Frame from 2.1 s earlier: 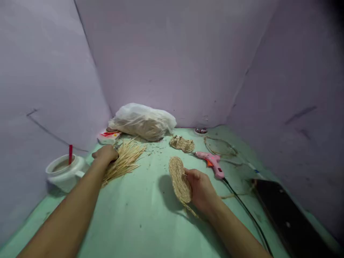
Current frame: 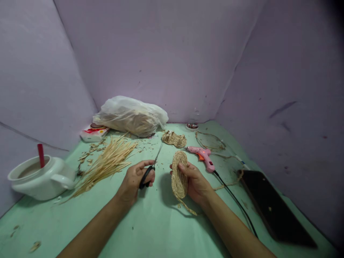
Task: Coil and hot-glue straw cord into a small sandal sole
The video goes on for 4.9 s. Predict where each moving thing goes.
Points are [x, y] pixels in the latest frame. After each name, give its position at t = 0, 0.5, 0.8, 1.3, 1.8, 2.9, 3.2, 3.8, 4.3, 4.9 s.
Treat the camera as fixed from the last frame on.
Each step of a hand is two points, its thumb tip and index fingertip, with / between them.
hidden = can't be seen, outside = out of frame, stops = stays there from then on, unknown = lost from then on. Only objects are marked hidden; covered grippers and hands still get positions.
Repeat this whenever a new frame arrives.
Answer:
coiled straw sandal sole with trailing cord: [180, 176] [177, 180] [173, 181] [174, 180] [175, 179] [169, 197] stops
black-handled scissors: [152, 168] [163, 180] [161, 178] [161, 178] [159, 176] [111, 160] stops
left hand: [156, 170]/[155, 164] [159, 191]/[168, 179] [156, 189]/[166, 177] [157, 189]/[166, 188] [156, 189]/[159, 189] [156, 199]/[174, 184] [160, 202]/[169, 189] [158, 203]/[167, 193] stops
right hand: [177, 164]/[176, 164] [172, 169]/[173, 168] [168, 172]/[172, 174] [168, 172]/[172, 173] [171, 170]/[172, 169] [182, 176]/[176, 172] [187, 194]/[181, 189] [182, 205]/[179, 192] [177, 207]/[174, 187] [183, 207]/[180, 183]

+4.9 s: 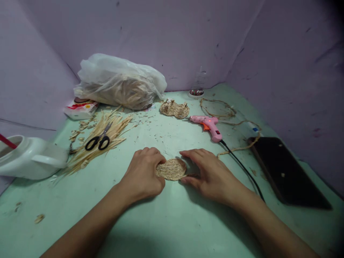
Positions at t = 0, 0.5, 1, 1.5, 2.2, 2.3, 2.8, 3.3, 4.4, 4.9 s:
coiled straw sandal sole with trailing cord: [167, 169] [167, 170] [165, 169] [161, 169] [157, 168] stops
pink hot glue gun: [208, 124] [208, 124] [208, 124] [218, 115] [216, 158] [216, 158] [209, 169] [207, 171] [206, 172] [208, 170]
left hand: [158, 176]/[166, 167] [157, 175]/[166, 166] [154, 175]/[163, 165] [150, 176]/[159, 166] [146, 174]/[155, 165] stops
right hand: [183, 179]/[180, 156] [190, 177]/[191, 177] [219, 131]/[218, 136] [211, 131]/[212, 129] [218, 171]/[209, 174] [219, 172]/[209, 172] [215, 179]/[207, 178] [212, 184]/[209, 186] [211, 185]/[211, 190] [213, 181]/[216, 188]

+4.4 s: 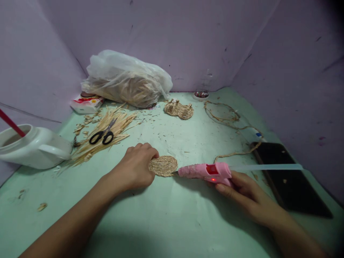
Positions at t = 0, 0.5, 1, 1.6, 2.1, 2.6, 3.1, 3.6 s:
coiled straw sandal sole with trailing cord: [160, 166] [160, 166] [160, 165] [160, 165] [160, 165] [160, 164] [163, 158] [163, 156]
pink hot glue gun: [209, 172] [211, 170] [213, 168] [214, 164] [213, 162] [214, 161] [229, 154] [231, 152]
left hand: [148, 172]/[157, 162] [148, 171]/[157, 161] [149, 171]/[158, 161] [149, 171]/[157, 162] [149, 170]/[158, 162] [149, 167]/[159, 160] [153, 163]/[162, 152] [154, 160]/[162, 150]
right hand: [213, 185]/[213, 190] [215, 181]/[218, 188] [219, 180]/[218, 184] [219, 176]/[218, 181] [217, 172]/[218, 179] [219, 172]/[217, 177] [235, 164]/[227, 173] [239, 164]/[229, 173]

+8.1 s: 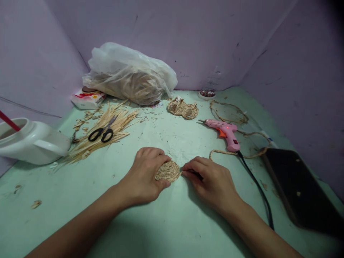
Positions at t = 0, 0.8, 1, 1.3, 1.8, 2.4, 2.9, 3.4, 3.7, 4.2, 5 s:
coiled straw sandal sole with trailing cord: [163, 171] [160, 172] [160, 174] [160, 175] [159, 175] [153, 169] [157, 167] stops
left hand: [167, 182]/[171, 163] [166, 185]/[171, 167] [163, 186]/[172, 169] [159, 185]/[171, 170] [160, 185]/[171, 170] [143, 168]/[146, 146] [144, 165]/[145, 145] [141, 156]/[139, 167] [146, 157]/[141, 168] [151, 163]/[141, 172] [145, 158]/[140, 168]
right hand: [186, 170]/[182, 171] [181, 169]/[180, 169] [181, 172]/[179, 172] [182, 171]/[179, 175] [178, 171]/[179, 170] [172, 183]/[173, 166] [158, 186]/[166, 162] [183, 169]/[176, 163] [185, 166]/[177, 161] [178, 176]/[176, 164] [175, 170]/[170, 161]

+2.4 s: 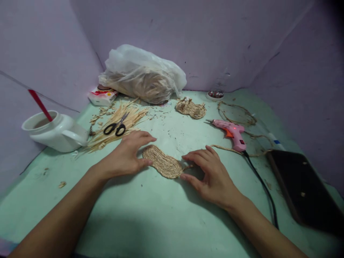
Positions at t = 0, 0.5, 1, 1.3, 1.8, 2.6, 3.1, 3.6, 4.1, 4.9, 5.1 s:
coiled straw sandal sole with trailing cord: [163, 162] [166, 160] [167, 161] [167, 161] [167, 161] [167, 162] [170, 161] [182, 169] [186, 172] [183, 169] [185, 174]
left hand: [154, 160]/[157, 141] [154, 157]/[155, 140] [152, 150]/[149, 159] [156, 150]/[151, 160] [161, 156]/[151, 163] [155, 152]/[150, 161] [165, 150]/[159, 145] [180, 164]/[175, 147] [188, 173]/[182, 174] [183, 161]/[176, 164] [185, 165]/[176, 168]
right hand: [180, 174]/[182, 160] [167, 177]/[174, 156] [191, 162]/[185, 157] [193, 160]/[186, 155] [186, 169]/[185, 157] [183, 163]/[178, 156] [181, 168]/[175, 157] [184, 159]/[186, 143] [188, 160]/[191, 147] [182, 168]/[186, 150] [184, 164]/[188, 148]

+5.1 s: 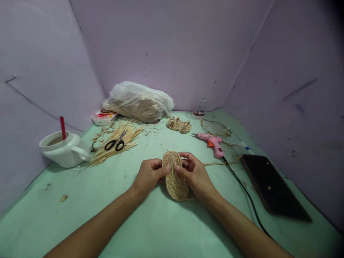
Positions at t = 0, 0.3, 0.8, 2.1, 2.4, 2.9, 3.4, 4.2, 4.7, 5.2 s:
coiled straw sandal sole with trailing cord: [175, 176] [173, 178] [171, 174] [163, 179] [163, 179] [166, 176] [169, 178] [169, 181] [170, 180] [168, 178]
left hand: [174, 167]/[168, 173] [173, 170]/[167, 175] [172, 165]/[168, 169] [171, 169]/[164, 168] [169, 165]/[163, 168] [172, 169]/[165, 172] [171, 166]/[165, 171] [169, 173]/[165, 176] [169, 169]/[165, 176] [167, 167]/[162, 174]
right hand: [172, 167]/[176, 156] [171, 169]/[177, 158] [172, 171]/[175, 160] [163, 196]/[169, 193] [163, 197]/[170, 192] [170, 169]/[170, 174] [171, 172]/[171, 175] [211, 136]/[215, 136] unknown

